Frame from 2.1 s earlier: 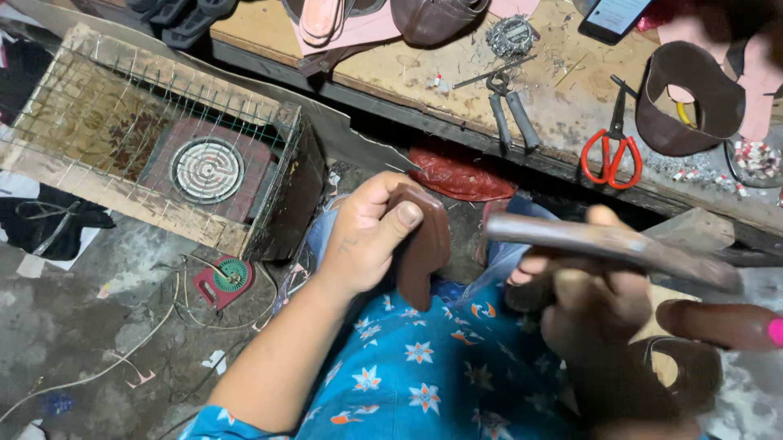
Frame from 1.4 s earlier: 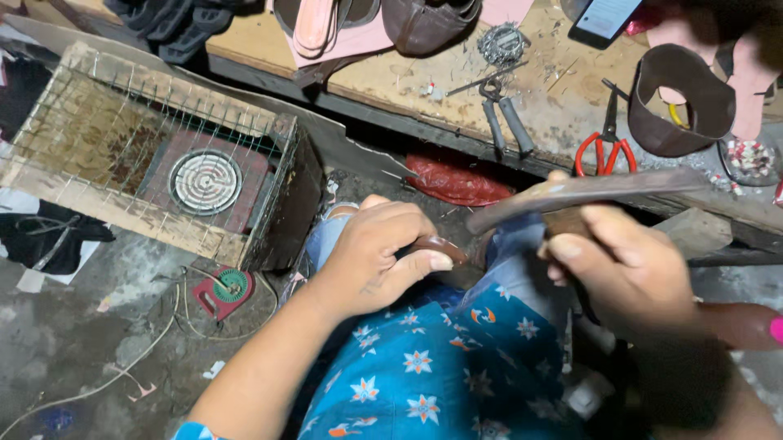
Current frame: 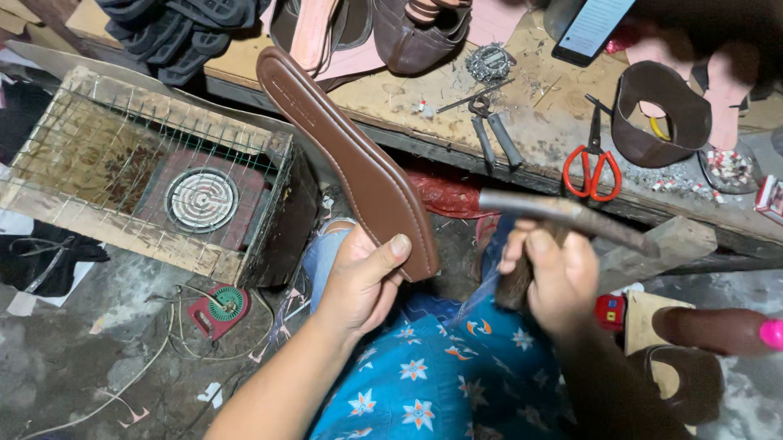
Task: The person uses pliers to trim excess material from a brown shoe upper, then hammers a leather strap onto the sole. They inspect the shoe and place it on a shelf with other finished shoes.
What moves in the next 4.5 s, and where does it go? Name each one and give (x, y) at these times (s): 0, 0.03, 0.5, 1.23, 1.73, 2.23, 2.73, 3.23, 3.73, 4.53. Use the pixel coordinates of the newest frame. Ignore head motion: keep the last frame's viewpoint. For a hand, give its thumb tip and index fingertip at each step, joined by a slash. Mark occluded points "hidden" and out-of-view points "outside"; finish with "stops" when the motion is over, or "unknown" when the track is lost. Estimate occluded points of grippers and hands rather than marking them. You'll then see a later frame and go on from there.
shoemaker's hammer: (551, 230) (556, 216) (600, 169) stops
brown insole with pink underside: (352, 165) (353, 166) (388, 206) (506, 245) (497, 241) (489, 236) (535, 255) (480, 259) (434, 297) (444, 260)
wooden shoe last: hidden hidden hidden outside outside outside (422, 226) (428, 266) (443, 261) (437, 272)
left hand: (405, 240)/(412, 211) (405, 241)/(413, 213) (417, 270)/(422, 250) (413, 157)/(393, 118) outside outside (364, 225)/(372, 220) (398, 248)/(389, 228) (393, 245)/(398, 233) (401, 273)/(397, 229)
right hand: (532, 232)/(520, 222) (541, 223)/(530, 213) (562, 152)/(568, 128) (504, 241)/(503, 233) (494, 229)/(500, 223) (490, 224)/(496, 224) (561, 235)/(541, 212) (472, 253)/(464, 232) (435, 306)/(460, 277) (431, 287)/(425, 243)

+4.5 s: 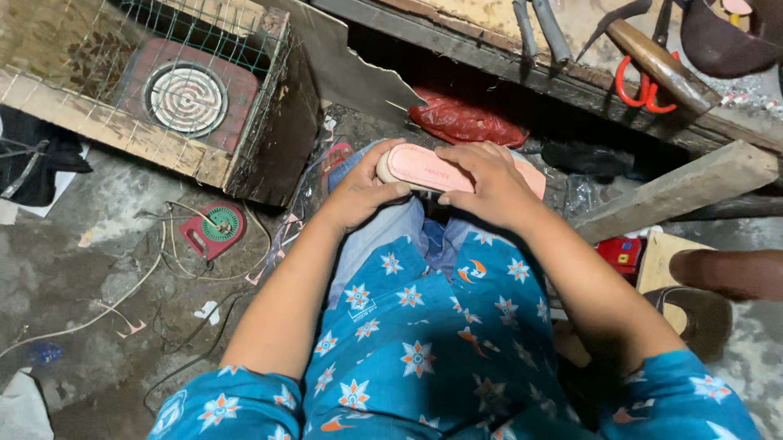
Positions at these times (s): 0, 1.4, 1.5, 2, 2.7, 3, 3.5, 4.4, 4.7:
brown insole with pink underside: (462, 175) (452, 169) (450, 171) (429, 181) (427, 182) (441, 174) (453, 169) stops
wooden shoe last: (455, 186) (447, 155) (446, 157) (428, 161) (426, 162) (440, 158) (452, 187) (446, 184) (442, 185)
left hand: (412, 187)/(410, 137) (387, 174)/(386, 152) (378, 179)/(377, 158) (357, 192)/(357, 165) (356, 194)/(358, 167) (375, 173)/(371, 153) (408, 150)/(402, 141) (407, 186)/(404, 144) (409, 194)/(405, 144)
right hand: (445, 205)/(442, 154) (531, 155)/(556, 131) (533, 170)/(535, 156) (500, 187)/(512, 168) (500, 186)/(506, 174) (524, 174)/(531, 158) (491, 180)/(503, 144) (444, 194)/(444, 156) (440, 198)/(439, 158)

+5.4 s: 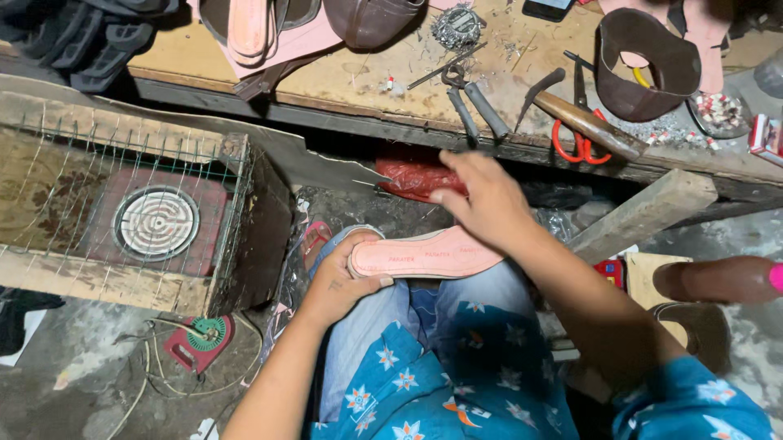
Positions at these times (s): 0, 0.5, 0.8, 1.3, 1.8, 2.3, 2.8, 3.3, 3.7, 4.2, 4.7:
grey-handled pincer pliers: (470, 103) (490, 86) stops
thin metal rod: (444, 67) (444, 67) (444, 67) (444, 67) (444, 67) (444, 67) (444, 67) (444, 67) (426, 37) stops
right hand: (439, 200)/(447, 156) (506, 105)/(514, 94) (531, 101)/(532, 99) (524, 248)/(500, 226) outside (459, 86)/(458, 80) (443, 69)/(450, 60) (446, 67)/(450, 65) (438, 60)/(441, 56) (440, 63)/(433, 57) (446, 65)/(443, 59)

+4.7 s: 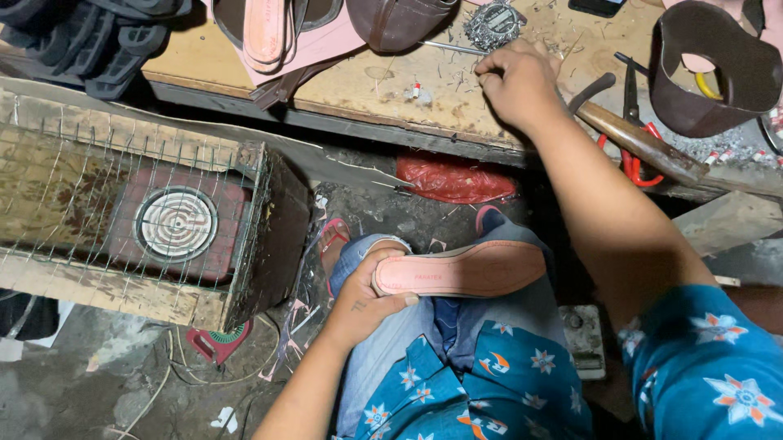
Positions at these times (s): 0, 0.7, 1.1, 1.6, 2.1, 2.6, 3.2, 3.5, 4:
right hand: (479, 71)/(476, 64) (498, 64)/(498, 57) (486, 67)/(485, 61) (473, 65)/(474, 59) (502, 60)/(497, 51) (508, 63)/(493, 58) (496, 65)/(491, 60) (499, 65)/(482, 65) (486, 63)/(477, 56)

